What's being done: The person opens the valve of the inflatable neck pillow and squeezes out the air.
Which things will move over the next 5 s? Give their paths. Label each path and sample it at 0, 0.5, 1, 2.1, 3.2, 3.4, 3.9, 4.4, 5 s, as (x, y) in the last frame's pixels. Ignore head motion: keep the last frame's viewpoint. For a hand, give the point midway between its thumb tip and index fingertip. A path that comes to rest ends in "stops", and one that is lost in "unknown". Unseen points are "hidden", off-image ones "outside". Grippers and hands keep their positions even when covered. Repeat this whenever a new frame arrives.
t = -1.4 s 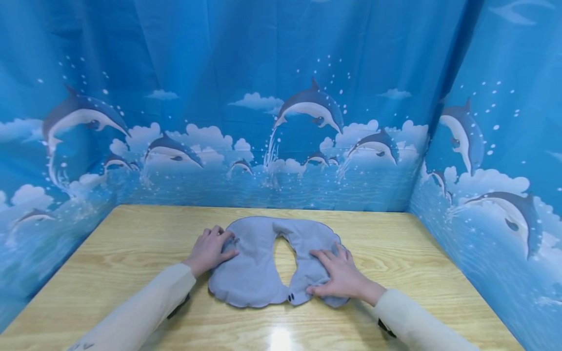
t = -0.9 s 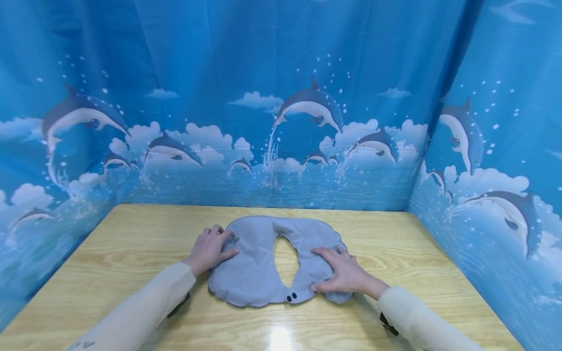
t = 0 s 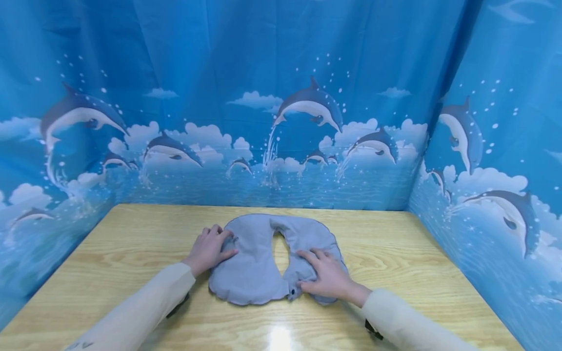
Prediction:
left hand: (235, 244) (235, 244) (234, 244) (234, 245) (237, 257) (237, 257) (237, 257) (238, 259) (239, 261)
right hand: (296, 266) (285, 265) (276, 264) (272, 265) (279, 272) (277, 272) (272, 275) stops

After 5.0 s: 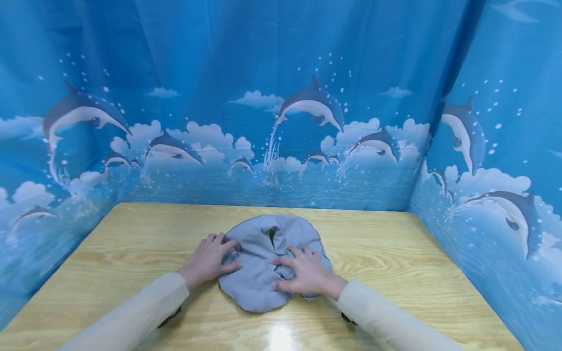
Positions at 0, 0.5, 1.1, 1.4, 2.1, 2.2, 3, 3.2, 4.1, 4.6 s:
right hand: (271, 273) (269, 278) (273, 271) (277, 263) (283, 266) (283, 266) (279, 266) (276, 270) (264, 278) (265, 280)

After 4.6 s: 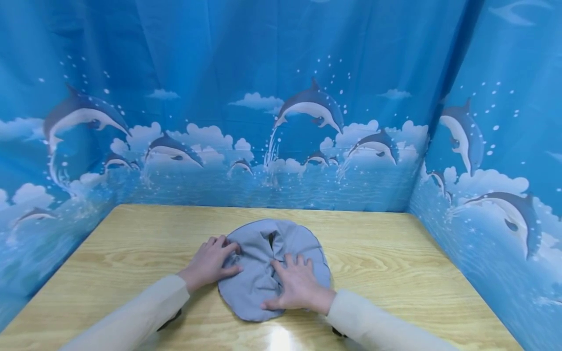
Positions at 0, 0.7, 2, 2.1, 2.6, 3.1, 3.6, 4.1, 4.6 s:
right hand: (265, 281) (270, 275) (267, 283) (267, 283) (269, 282) (271, 278) (272, 267) (271, 260) (271, 259)

